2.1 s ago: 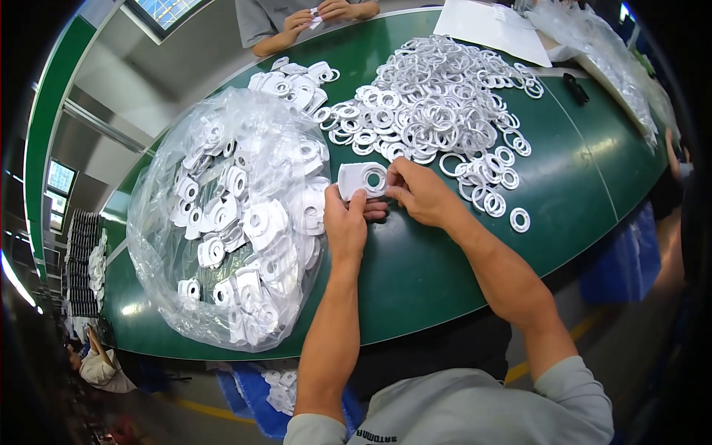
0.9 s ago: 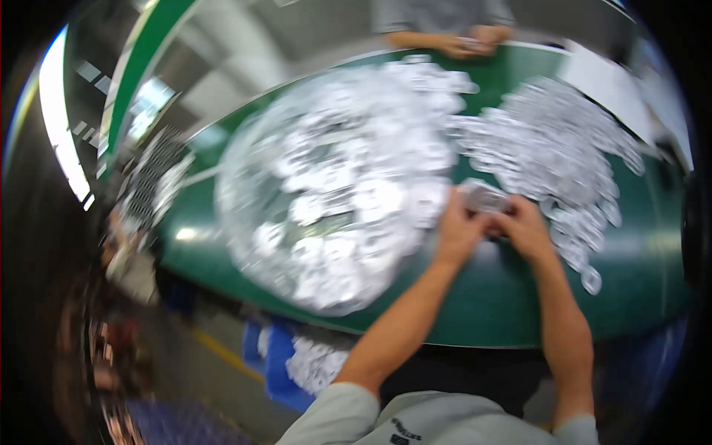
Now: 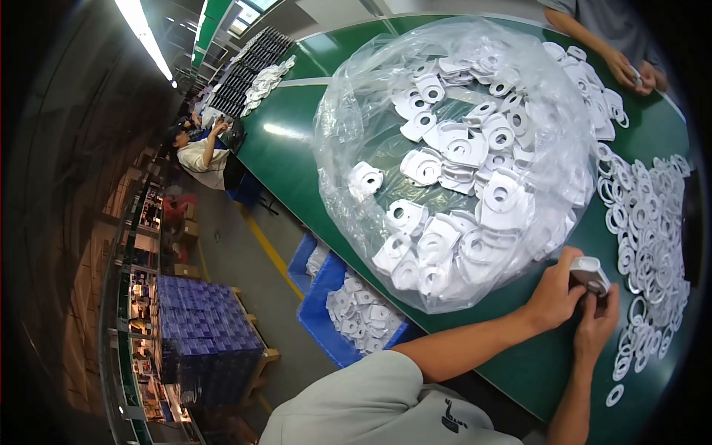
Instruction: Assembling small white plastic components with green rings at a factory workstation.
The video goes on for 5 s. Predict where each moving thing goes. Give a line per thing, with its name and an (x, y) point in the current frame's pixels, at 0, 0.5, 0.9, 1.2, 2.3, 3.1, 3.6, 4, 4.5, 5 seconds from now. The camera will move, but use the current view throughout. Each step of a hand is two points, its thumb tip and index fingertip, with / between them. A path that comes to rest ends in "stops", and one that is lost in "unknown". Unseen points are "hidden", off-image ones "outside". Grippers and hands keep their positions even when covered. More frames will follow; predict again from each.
white plastic housing with round hole: (590, 276) (590, 265) (588, 247) (589, 252) (580, 286) (368, 329) hidden hidden hidden hidden
white plastic housing with round hole: hidden hidden hidden hidden hidden hidden (403, 189) (449, 173) (568, 250) (593, 277)
thin white plastic ring: hidden hidden hidden hidden hidden hidden hidden hidden (635, 271) (602, 270)
left hand: (578, 285)/(579, 257) (582, 279)/(576, 243) (583, 267)/(576, 216) (582, 269)/(576, 219) (586, 268)/(585, 266) (379, 270)/(385, 258) (398, 198)/(399, 181) (434, 173)/(438, 157) (559, 234)/(557, 229) (595, 270)/(598, 262)
right hand: (593, 290)/(595, 288) (592, 286)/(596, 275) (595, 277)/(599, 258) (589, 282)/(597, 262) (596, 281)/(597, 273) (616, 260)/(606, 273) (620, 262)/(609, 272) (645, 271)/(643, 272) (630, 261)/(634, 263) (615, 274)/(620, 276)

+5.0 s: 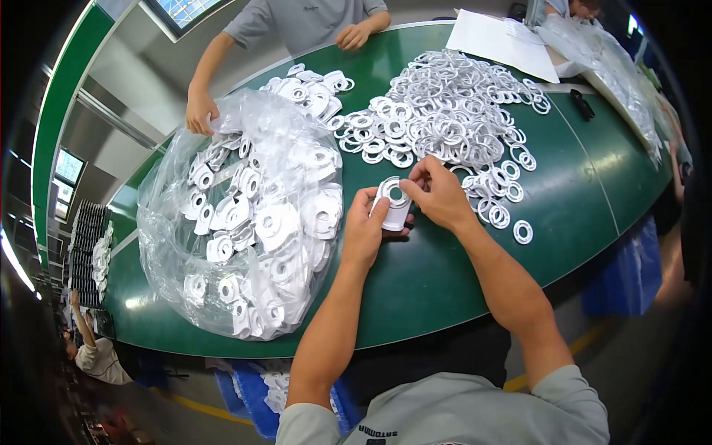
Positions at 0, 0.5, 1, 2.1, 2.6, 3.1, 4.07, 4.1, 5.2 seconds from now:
flat white plastic ring: hidden hidden (477, 192) (428, 161) (398, 181) (400, 187) (387, 191) (388, 190) (389, 205)
left hand: (386, 197)/(388, 191) (385, 188)/(384, 187) (392, 188)/(391, 187) (390, 185)/(390, 178) (373, 181)/(394, 180) (383, 185)/(397, 183) (385, 196)/(389, 186) (384, 196)/(387, 184) (380, 213)/(384, 184)
right hand: (405, 182)/(413, 178) (498, 193)/(503, 190) (472, 197)/(481, 191) (430, 165)/(428, 165) (415, 170)/(415, 170) (410, 177)/(415, 181) (394, 201)/(407, 192) (394, 202)/(407, 192) (405, 206)/(403, 207)

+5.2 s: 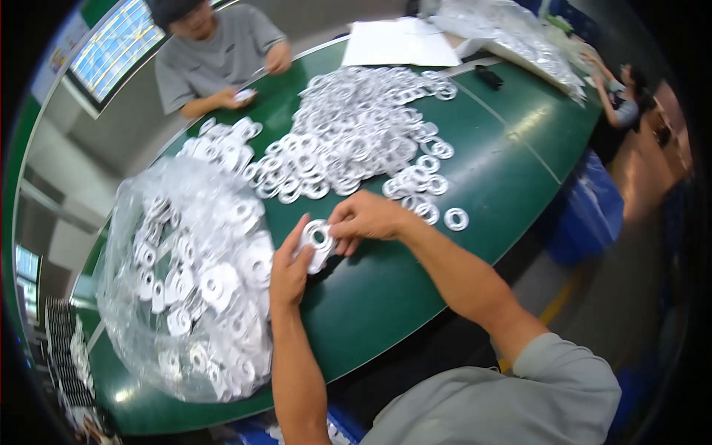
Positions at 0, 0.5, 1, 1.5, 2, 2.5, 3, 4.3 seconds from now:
left hand: (312, 246)/(308, 216) (319, 241)/(309, 224) (314, 240)/(300, 222) (315, 240)/(307, 226) (303, 237)/(309, 237) (307, 249)/(310, 250) (172, 338)/(168, 333) (293, 235)/(280, 221)
right hand: (333, 232)/(332, 233) (330, 230)/(327, 223) (327, 238)/(314, 207) (321, 222)/(317, 214) (314, 231)/(317, 224) (314, 224)/(320, 226) (333, 188)/(339, 206) (385, 185)/(392, 177)

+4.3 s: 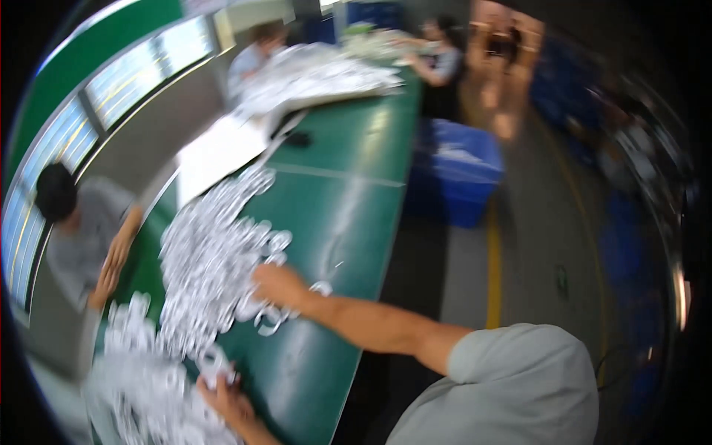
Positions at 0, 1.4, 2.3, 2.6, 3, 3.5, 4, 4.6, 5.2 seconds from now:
white plastic housing with round hole: (216, 367) (232, 356) (203, 373) (205, 371) (205, 367) (206, 366) (208, 364) (218, 357) (222, 356)
thin white plastic ring: hidden (223, 327) (194, 369) (196, 367) (196, 362) (197, 362) (199, 359) hidden hidden
left hand: (221, 370)/(207, 363) (214, 358)/(214, 336) (191, 375)/(194, 365) (195, 370)/(198, 360) (194, 367)/(196, 358) (195, 366)/(197, 357) (198, 363)/(200, 354) (193, 366)/(207, 342) (208, 357)/(211, 342)
right hand: (264, 290)/(266, 280) (223, 318)/(222, 315) (187, 305)/(189, 301) (194, 257)/(195, 253) (204, 252)/(210, 245) (203, 246)/(205, 237) (216, 232)/(216, 226) (205, 336)/(212, 335) (210, 338)/(218, 337)

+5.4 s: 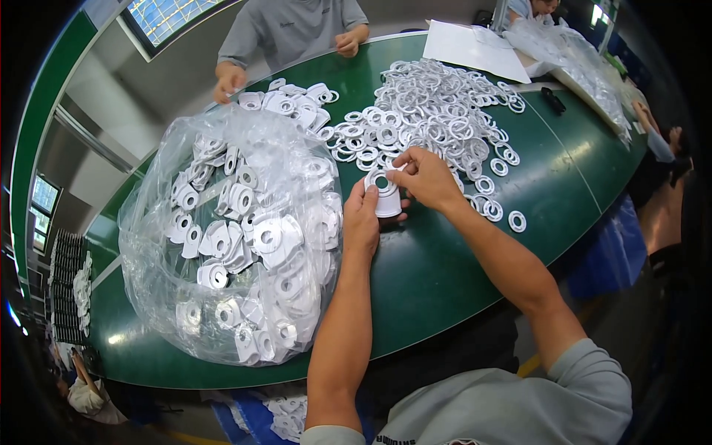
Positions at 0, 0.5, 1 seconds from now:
left hand: (376, 185)/(386, 175) (373, 193)/(371, 172) (383, 202)/(375, 179)
right hand: (392, 176)/(398, 174) (370, 204)/(381, 188) (394, 196)/(387, 199)

